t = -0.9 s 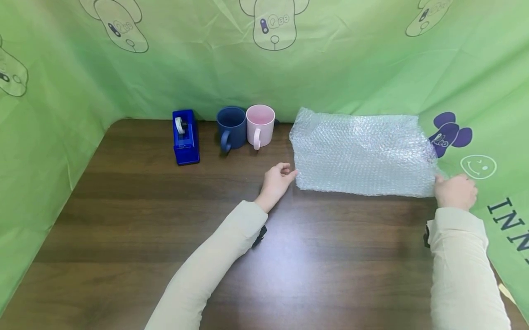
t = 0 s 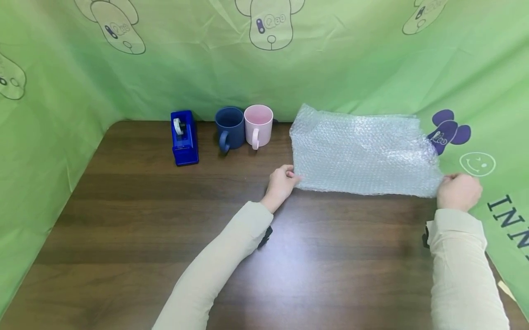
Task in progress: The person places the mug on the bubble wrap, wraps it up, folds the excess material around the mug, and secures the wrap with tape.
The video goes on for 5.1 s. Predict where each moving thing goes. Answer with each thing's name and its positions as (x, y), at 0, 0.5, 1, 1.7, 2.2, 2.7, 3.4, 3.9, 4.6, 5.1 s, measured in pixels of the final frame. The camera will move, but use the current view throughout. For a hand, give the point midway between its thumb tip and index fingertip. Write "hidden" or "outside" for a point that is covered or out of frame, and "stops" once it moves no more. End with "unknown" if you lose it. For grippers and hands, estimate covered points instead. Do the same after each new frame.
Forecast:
clear bubble wrap sheet: (364, 154) (363, 153) (359, 154) (357, 158) (346, 169) (329, 180) (296, 191) (296, 192) (300, 196) (299, 195)
left hand: (304, 172) (302, 169) (297, 169) (290, 175) (271, 182) (245, 194) (219, 228) (219, 229) (217, 232) (214, 229)
right hand: (461, 177) (463, 171) (459, 166) (458, 177) unknown

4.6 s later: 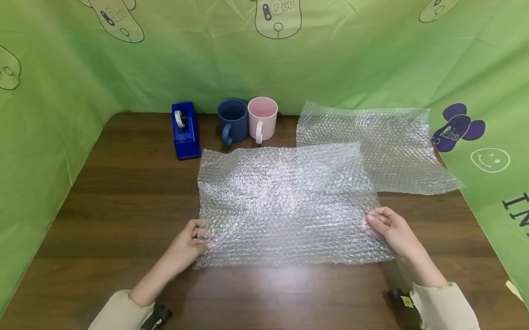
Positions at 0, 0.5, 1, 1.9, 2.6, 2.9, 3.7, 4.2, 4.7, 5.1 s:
dark blue mug: (233, 120) (233, 120) (233, 120) (233, 120) (233, 120) (233, 120) (231, 122) (232, 121) (221, 110) (216, 96)
left hand: (212, 237) (208, 235) (205, 229) (202, 165) (217, 123) (228, 128) (227, 130) (229, 127) (220, 118) (215, 108)

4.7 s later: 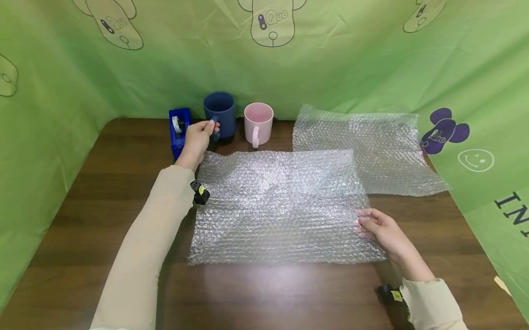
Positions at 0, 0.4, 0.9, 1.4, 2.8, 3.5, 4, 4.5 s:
dark blue mug: (220, 115) (216, 101) (242, 116) (277, 157) (283, 188) stops
left hand: (219, 122) (214, 112) (235, 133) (266, 173) (274, 205) (274, 207) (224, 172) (197, 179)

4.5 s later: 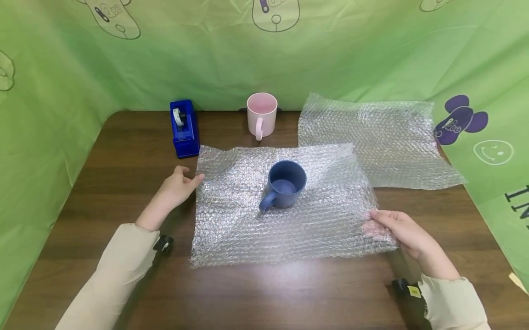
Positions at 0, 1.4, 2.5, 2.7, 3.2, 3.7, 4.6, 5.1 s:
clear bubble wrap sheet: hidden (258, 199) (256, 199) (255, 199) (255, 198) (259, 199) (270, 202) (272, 200)
left hand: (199, 173) (206, 177) (206, 176) (207, 175) (222, 162) (248, 159) (287, 175) (285, 169)

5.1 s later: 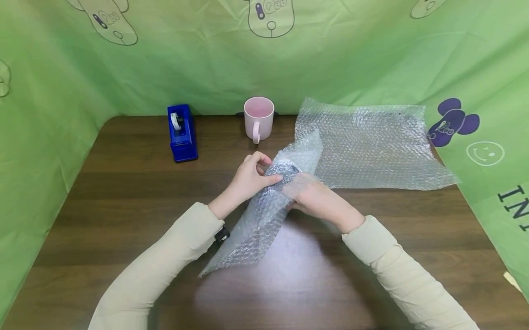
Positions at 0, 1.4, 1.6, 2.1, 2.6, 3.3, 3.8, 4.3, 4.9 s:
right hand: (294, 206) (298, 193) (297, 193) (326, 162) (311, 155) (304, 160) (308, 152) (292, 155) (292, 155)

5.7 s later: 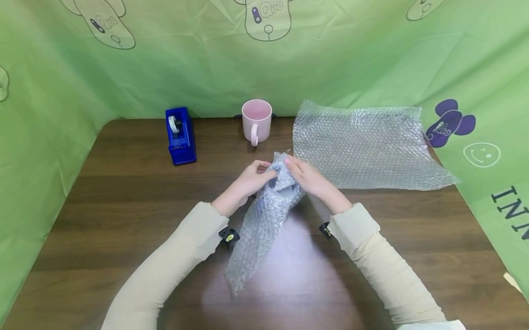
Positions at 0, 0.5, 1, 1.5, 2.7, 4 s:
clear bubble wrap sheet: (269, 207) (269, 208) (270, 208) (270, 207) (279, 198) (277, 198)
left hand: (278, 169) (245, 196) (249, 223) (255, 230) (272, 201) (279, 185)

